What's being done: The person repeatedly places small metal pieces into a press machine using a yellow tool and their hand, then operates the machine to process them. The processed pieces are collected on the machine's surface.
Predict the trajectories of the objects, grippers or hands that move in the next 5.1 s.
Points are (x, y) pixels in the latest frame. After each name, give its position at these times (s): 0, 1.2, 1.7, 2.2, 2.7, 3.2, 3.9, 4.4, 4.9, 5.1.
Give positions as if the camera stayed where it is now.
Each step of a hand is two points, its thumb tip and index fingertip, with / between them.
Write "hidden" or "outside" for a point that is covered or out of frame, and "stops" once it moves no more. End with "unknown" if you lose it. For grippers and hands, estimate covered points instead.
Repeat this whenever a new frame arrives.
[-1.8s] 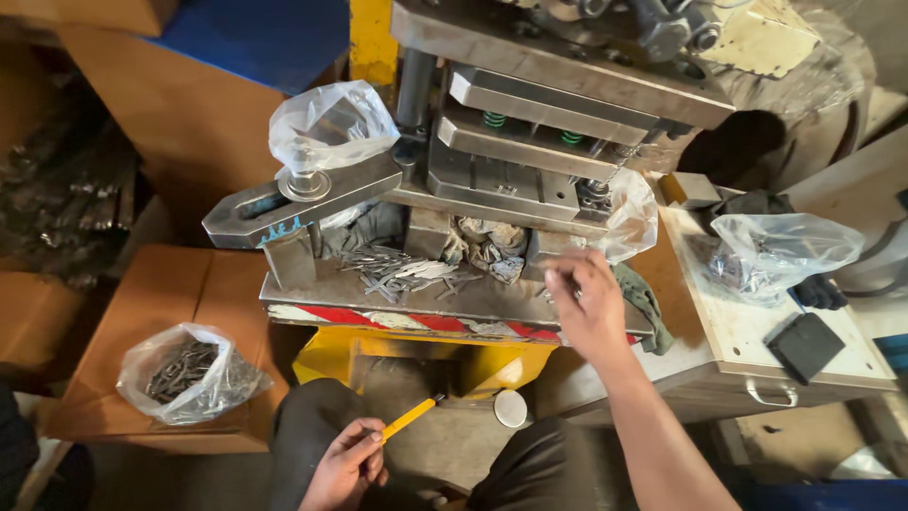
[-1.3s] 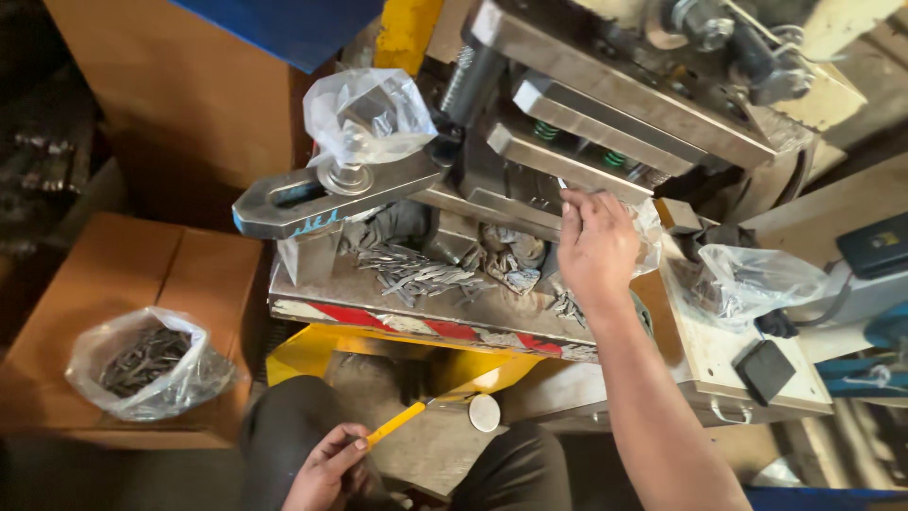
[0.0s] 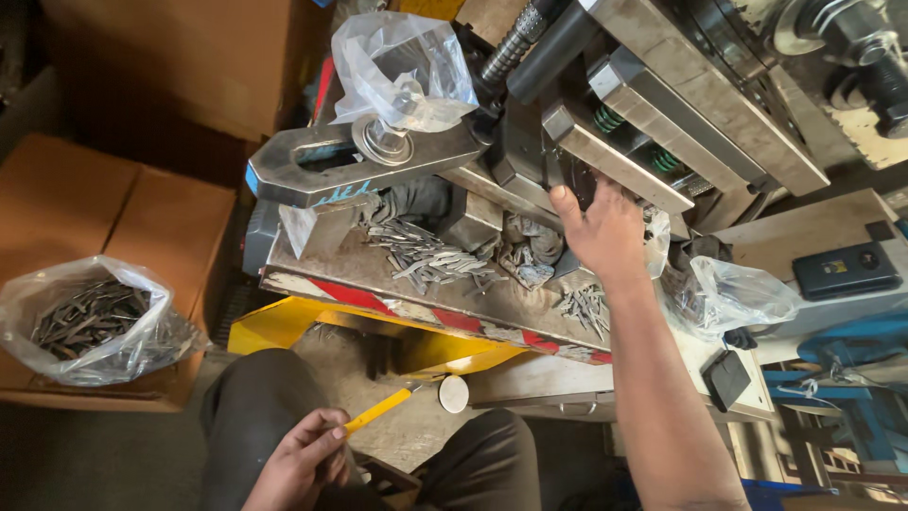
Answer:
small thin metal piece: hidden (600, 193) (622, 207) (597, 191) hidden hidden hidden hidden hidden hidden
right hand: (554, 190)/(599, 156) (589, 233)/(622, 190) (620, 229)/(625, 222) (613, 218)/(610, 208) (550, 183)/(587, 156) (553, 176)/(587, 155) (545, 194)/(600, 158) (523, 198)/(594, 155) (526, 194)/(600, 150) (530, 194)/(602, 152)

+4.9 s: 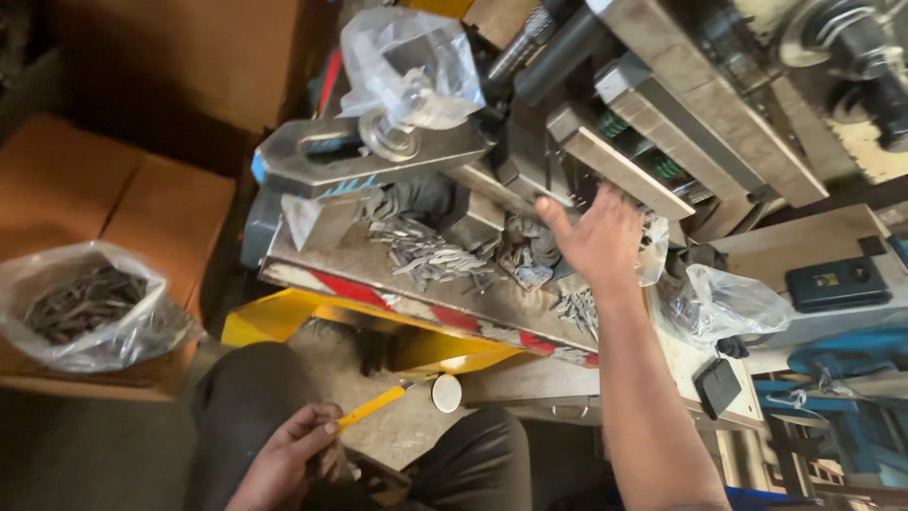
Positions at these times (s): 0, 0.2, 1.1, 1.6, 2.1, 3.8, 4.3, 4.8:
yellow-handled tool: (367, 407) (366, 415) (372, 403) (367, 403) (370, 397) hidden (362, 396) (430, 335)
left hand: (331, 429)/(338, 421) (328, 434)/(336, 426) (338, 425)/(344, 415) (333, 422)/(339, 413) (333, 418)/(340, 408) (377, 446)/(392, 422) (329, 415)/(347, 393) (389, 359)/(397, 343)
right hand: (537, 203)/(612, 163) (542, 203)/(613, 165) (547, 220)/(612, 177) (558, 218)/(615, 182) (563, 220)/(621, 180) (543, 324)/(533, 315) (575, 323)/(572, 331) (575, 336)/(572, 339)

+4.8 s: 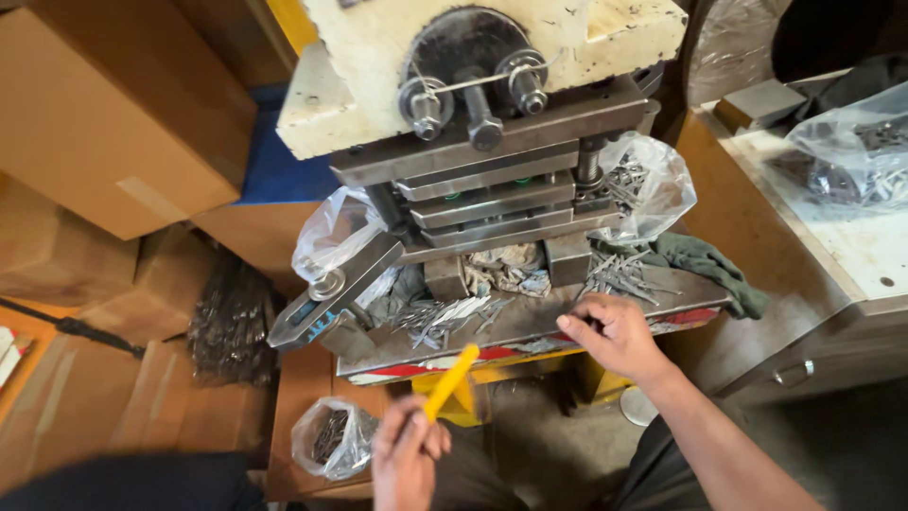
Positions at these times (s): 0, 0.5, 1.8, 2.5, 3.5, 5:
yellow-handled tool: (448, 385) (477, 221) (463, 217) (463, 215) (469, 217) (460, 404)
left hand: (417, 418)/(422, 403) (462, 233)/(464, 226) (444, 224)/(445, 224) (444, 219)/(444, 224) (460, 220)/(461, 219) (430, 434)/(433, 428)
right hand: (562, 322)/(573, 323) (564, 330)/(577, 332) (562, 331)/(573, 332) (559, 329)/(570, 331) (559, 331)/(568, 328) (533, 276)/(546, 222)

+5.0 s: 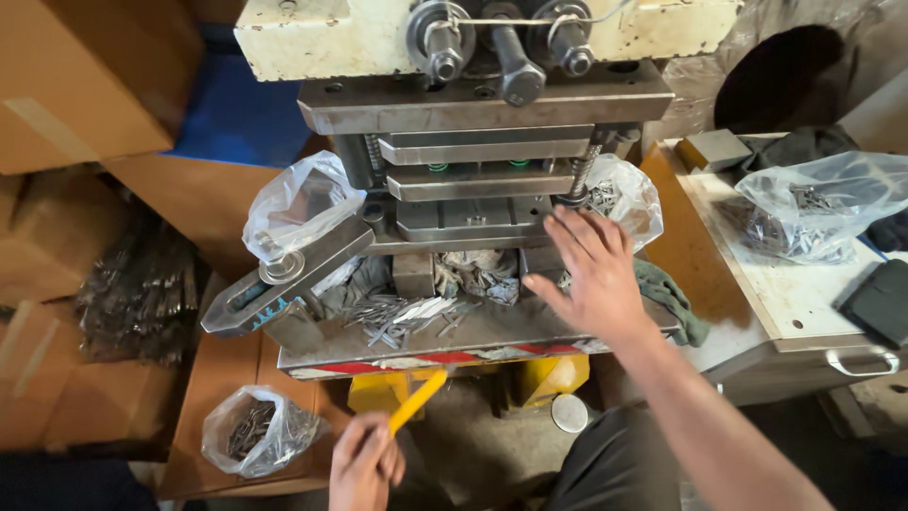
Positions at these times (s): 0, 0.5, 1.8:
yellow-handled tool: (416, 402) (419, 455) (413, 443)
left hand: (381, 432)/(385, 425) (392, 475)/(394, 466) (395, 443)/(397, 431)
right hand: (528, 282)/(550, 227) (508, 237)/(536, 200) (460, 244)/(492, 179)

